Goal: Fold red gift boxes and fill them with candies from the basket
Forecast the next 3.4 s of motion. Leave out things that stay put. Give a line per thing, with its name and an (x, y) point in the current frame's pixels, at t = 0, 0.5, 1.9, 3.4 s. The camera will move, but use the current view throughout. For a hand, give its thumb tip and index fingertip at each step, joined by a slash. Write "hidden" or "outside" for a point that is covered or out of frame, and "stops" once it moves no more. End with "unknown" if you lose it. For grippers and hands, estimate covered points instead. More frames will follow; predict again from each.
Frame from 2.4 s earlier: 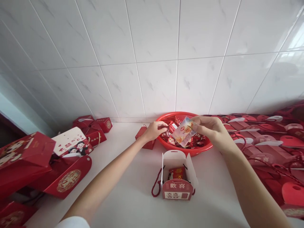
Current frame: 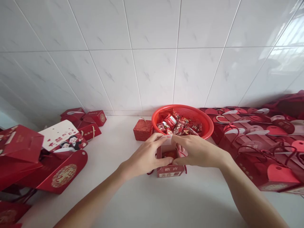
red gift box with cord handles: (170, 161) (169, 164) (169, 164) (169, 168)
left hand: (171, 159)/(173, 139) (171, 157)/(166, 153) (167, 162)/(162, 155) (160, 162)/(171, 126)
right hand: (176, 160)/(179, 153) (172, 163)/(176, 157) (174, 164)/(189, 160) (169, 148)/(170, 147)

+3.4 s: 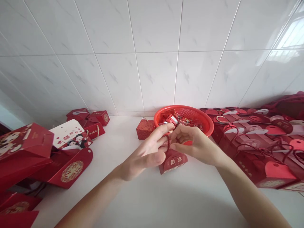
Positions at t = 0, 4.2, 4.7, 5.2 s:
red bride-and-groom gift box: (26, 146) (26, 146) (26, 146) (84, 158)
cream and red illustrated gift box: hidden (49, 145) (130, 145) (130, 145)
white gift box with cartoon couple: (69, 136) hidden (87, 134) (107, 133)
left hand: (165, 153)/(174, 124) (72, 119)/(53, 143) (93, 128)/(78, 126) (113, 135)/(99, 130)
right hand: (172, 144)/(172, 144) (199, 177)/(196, 175) (201, 183)/(197, 182) (197, 191)/(193, 189)

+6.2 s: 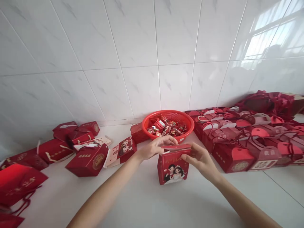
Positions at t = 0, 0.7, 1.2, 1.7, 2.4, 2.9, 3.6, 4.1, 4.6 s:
red bride-and-groom gift box: (173, 165) (160, 162) (159, 166) stops
handful of red wrapped candies: hidden hidden hidden hidden hidden hidden (171, 123) (171, 121) (180, 116)
left hand: (164, 156)/(177, 146) (156, 143)/(157, 147) (153, 146)/(155, 147) (167, 132)/(166, 127) (169, 123)/(168, 126) (164, 113)/(166, 120) (164, 124)/(166, 124) (165, 120)/(165, 115) (170, 129)/(171, 127)
right hand: (183, 153)/(181, 149) (167, 147)/(169, 154) (173, 124)/(175, 129) (170, 134)/(166, 128) (171, 128)/(166, 124) (168, 121)/(170, 121) (169, 121)/(173, 122) (170, 119)/(172, 120) (177, 113)/(181, 114)

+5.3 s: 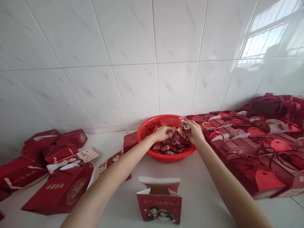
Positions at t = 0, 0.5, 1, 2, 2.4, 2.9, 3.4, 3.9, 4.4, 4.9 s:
left hand: (171, 137)/(176, 133) (177, 153)/(184, 156) (177, 146)/(180, 133) (176, 136)/(174, 136) (169, 129)/(169, 131) (168, 130)/(167, 125) (177, 153)/(183, 146) (178, 155)/(181, 156) (177, 149)/(180, 147) (175, 136)/(177, 136)

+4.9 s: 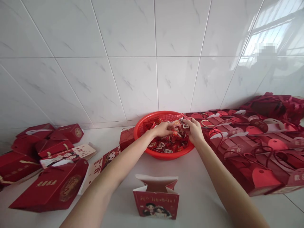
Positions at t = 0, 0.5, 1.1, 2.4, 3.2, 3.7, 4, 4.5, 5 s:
handful of red wrapped candies: (184, 124) (182, 123) (179, 122) (180, 123) (180, 122) (179, 123) (176, 122) (159, 136) (166, 144)
left hand: (173, 134)/(175, 133) (176, 129)/(179, 127) (179, 126)/(178, 123) (160, 132)/(163, 128) (154, 148)/(157, 143) (154, 144)/(159, 130) (151, 145)/(154, 137) (154, 151)/(158, 136) (157, 169)/(156, 149)
right hand: (183, 120)/(188, 121) (183, 119)/(187, 120) (180, 121)/(183, 120) (180, 121)/(183, 120) (180, 120)/(182, 119) (180, 121)/(182, 119) (176, 120)/(178, 119) (162, 133)/(162, 129) (167, 144)/(166, 133)

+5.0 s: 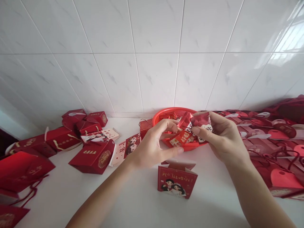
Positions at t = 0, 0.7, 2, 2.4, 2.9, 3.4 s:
red bride-and-groom gift box: (177, 180) (173, 159) (173, 159) (173, 158) (173, 150) (182, 154)
handful of red wrapped candies: (191, 129) (188, 134) (181, 138) hidden hidden hidden
left hand: (181, 149)/(180, 133) (173, 154)/(178, 146) (174, 153)/(177, 142) (171, 151)/(176, 141) (166, 132)/(169, 122) (171, 134)/(172, 122)
right hand: (194, 128)/(192, 120) (186, 135)/(183, 127) (173, 139)/(176, 140) (183, 127)/(182, 127) (181, 138)/(177, 125) (187, 127)/(185, 125)

